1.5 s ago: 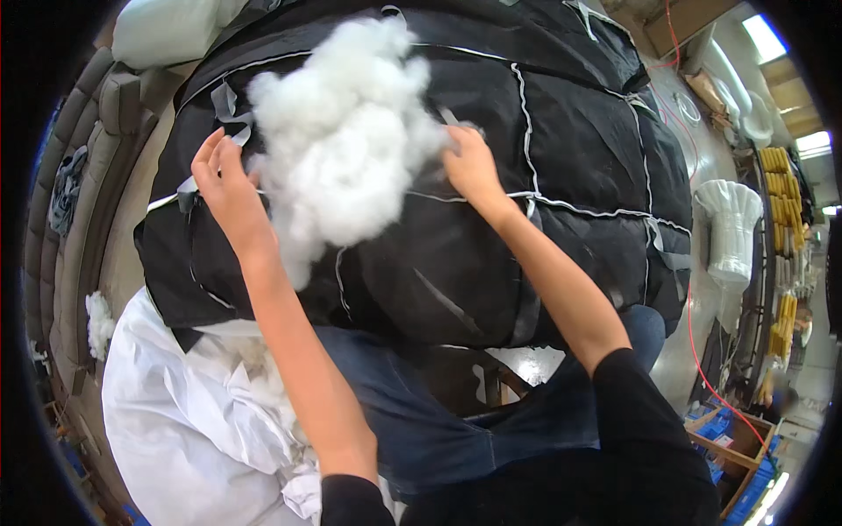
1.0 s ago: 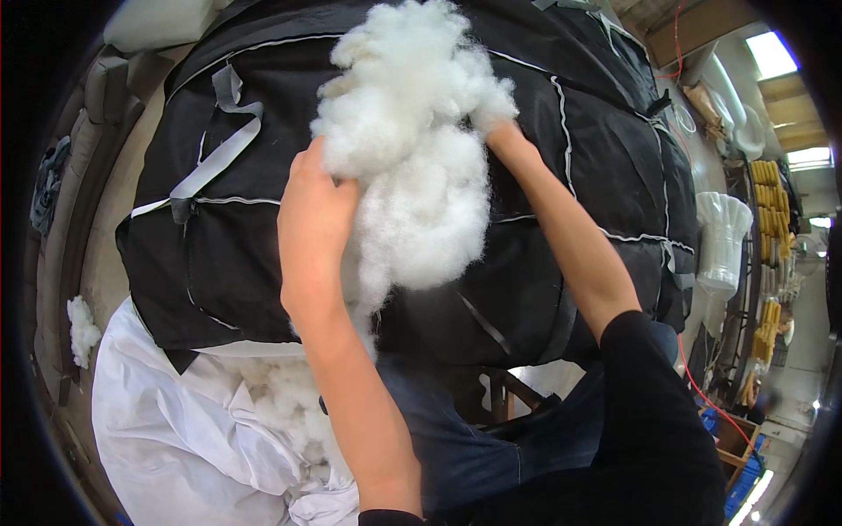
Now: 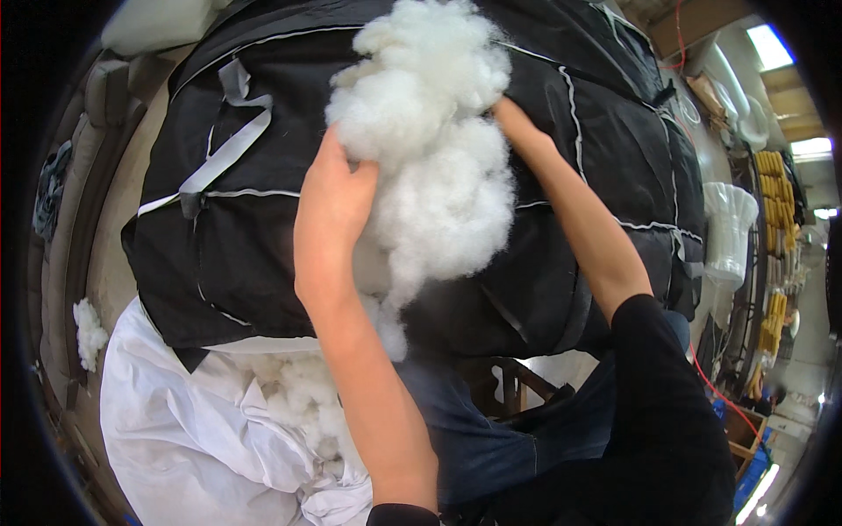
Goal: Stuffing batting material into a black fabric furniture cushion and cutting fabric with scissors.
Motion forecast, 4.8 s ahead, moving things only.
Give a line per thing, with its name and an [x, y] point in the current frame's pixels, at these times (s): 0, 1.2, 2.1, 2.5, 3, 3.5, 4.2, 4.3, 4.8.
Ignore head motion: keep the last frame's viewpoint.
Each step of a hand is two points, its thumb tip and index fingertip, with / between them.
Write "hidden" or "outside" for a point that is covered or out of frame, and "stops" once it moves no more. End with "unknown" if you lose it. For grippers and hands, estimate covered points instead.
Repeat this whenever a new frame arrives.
white batting clump: [424, 151] [433, 152] [440, 148] [418, 164] [426, 158] [412, 178] [404, 162] [400, 167] [476, 148]
left hand: [370, 158]/[360, 127] [364, 144]/[340, 106] [387, 146]/[372, 117] [369, 164]/[353, 133] [378, 157]/[361, 124] [391, 163]/[358, 84] [356, 145]/[329, 127] [349, 142]/[317, 127] [437, 124]/[412, 101]
right hand: [480, 114]/[466, 95] [572, 112]/[571, 91] [484, 94]/[469, 78] [526, 147]/[510, 127] [496, 100]/[484, 82] [396, 125]/[400, 88] [577, 135]/[580, 107] [516, 165]/[501, 144] [527, 80]/[523, 70]

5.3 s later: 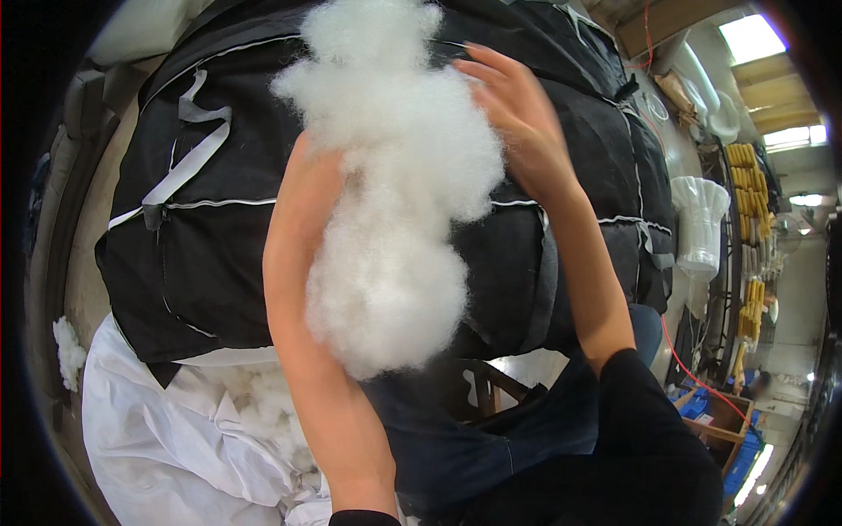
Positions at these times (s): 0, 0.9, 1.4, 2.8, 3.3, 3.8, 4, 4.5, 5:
white batting clump: [392, 184] [382, 208] [367, 213] [329, 196] [330, 205] [356, 195] [358, 192] [364, 202] [366, 205]
left hand: [362, 165]/[363, 145] [333, 170]/[327, 140] [323, 163]/[316, 138] [260, 160]/[240, 143] [271, 164]/[251, 145] [308, 147]/[292, 127] [310, 149]/[294, 129] [312, 153]/[299, 131] [314, 153]/[300, 134]
right hand: [479, 94]/[461, 70] [452, 166]/[442, 142] [406, 126]/[396, 108] [406, 116]/[396, 146] [439, 137]/[426, 149] [420, 143]/[406, 137] [449, 149]/[440, 150] [465, 141]/[453, 141] [451, 108]/[433, 113]

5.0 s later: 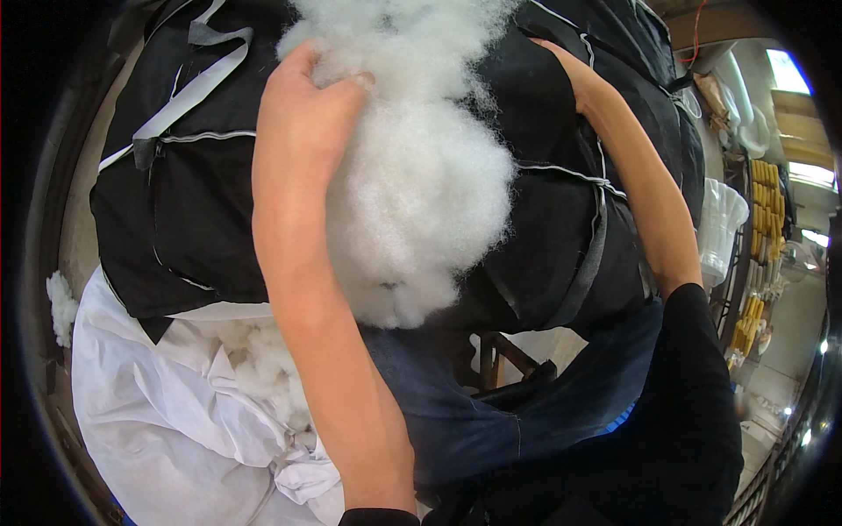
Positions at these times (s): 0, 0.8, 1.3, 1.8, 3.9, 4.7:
white batting clump: [414, 147] [433, 149] [500, 189] [469, 189] [483, 215] [517, 207]
left hand: [360, 77]/[340, 56] [388, 78]/[362, 43] [465, 129]/[486, 91] [431, 114]/[450, 90] [462, 147]/[453, 131] [502, 117]/[532, 93]
right hand: [512, 58]/[490, 60] [503, 42]/[482, 50] [580, 66]/[589, 21] [735, 89]/[728, 66] [453, 39]/[448, 25] [622, 193]/[609, 175]

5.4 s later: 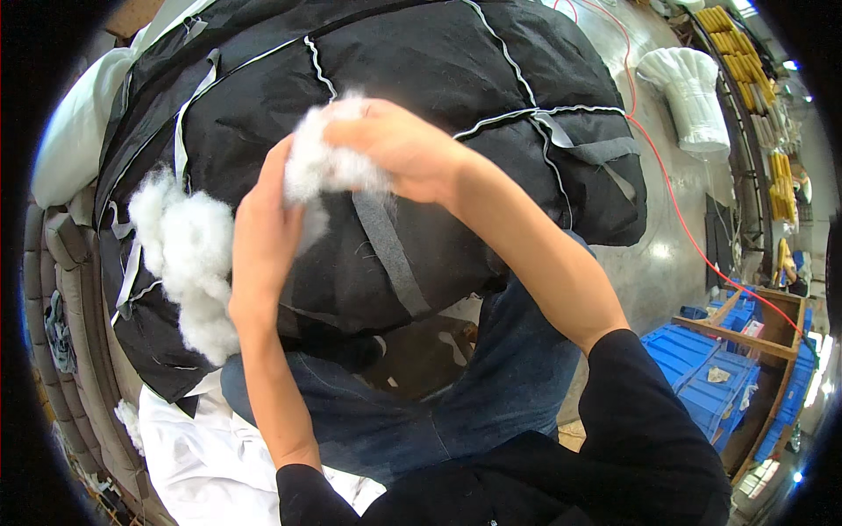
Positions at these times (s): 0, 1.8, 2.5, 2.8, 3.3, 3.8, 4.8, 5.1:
left hand: [293, 202]/[290, 141] [237, 189]/[257, 138] unknown
right hand: [318, 137]/[303, 138] [326, 68]/[305, 89] [345, 60]/[314, 73] [340, 65]/[316, 83] [332, 81]/[308, 96] [329, 89]/[311, 107] [317, 91]/[298, 107] [306, 109]/[285, 124]

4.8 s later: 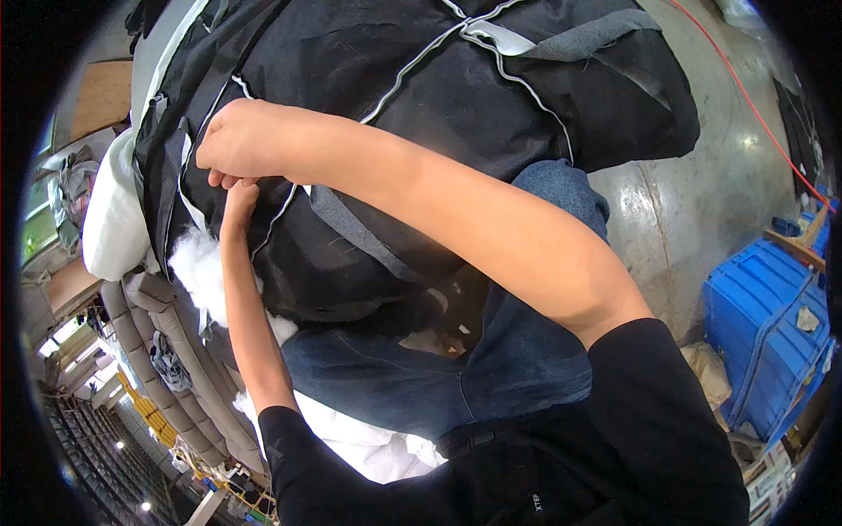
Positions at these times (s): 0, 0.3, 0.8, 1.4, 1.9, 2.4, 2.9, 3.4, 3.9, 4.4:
white batting clump: [200, 270] [200, 270] [200, 270] [200, 270] [238, 259] [233, 235] [199, 271] stops
left hand: [258, 166]/[251, 156] [222, 191]/[224, 175] [235, 186]/[237, 168] [282, 166]/[276, 152] [243, 259]/[212, 252] [224, 273]/[209, 247] [268, 230]/[215, 186] [266, 169]/[260, 153] [272, 185]/[265, 169] [271, 168]/[263, 153]
right hand: [208, 168]/[211, 179] [199, 198]/[202, 207] [198, 220]/[204, 226] [213, 188]/[221, 195] [238, 199]/[246, 182] [241, 203]/[225, 187] [220, 215]/[218, 217] [216, 173]/[227, 150] [223, 197]/[227, 180] [234, 220]/[241, 201]

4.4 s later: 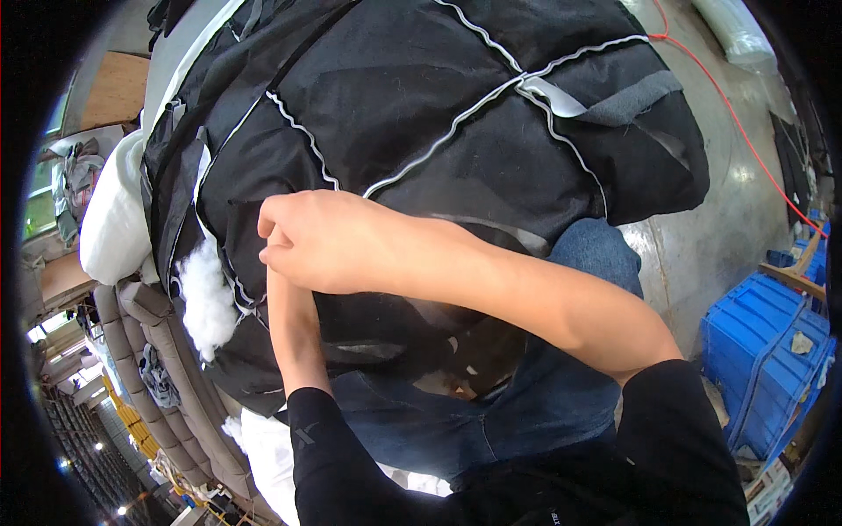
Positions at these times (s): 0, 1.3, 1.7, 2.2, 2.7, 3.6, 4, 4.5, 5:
white batting clump: [207, 299] [207, 299] [207, 299] [207, 299] [182, 342] [229, 296] [226, 316] [227, 310] [204, 332]
left hand: [290, 197]/[282, 179] [327, 163]/[318, 142] [348, 148]/[340, 127] [320, 169]/[309, 148] [203, 293]/[182, 289] [254, 298]/[255, 273] [249, 309]/[232, 298] [255, 297]/[238, 284] [217, 299]/[184, 291]
right hand: [274, 255]/[278, 234] [277, 253]/[293, 236] [273, 245]/[288, 231] [280, 273]/[299, 263] [265, 286]/[269, 264] [318, 224]/[303, 217] [279, 185]/[280, 179] [275, 220]/[286, 212] [211, 317]/[212, 293]

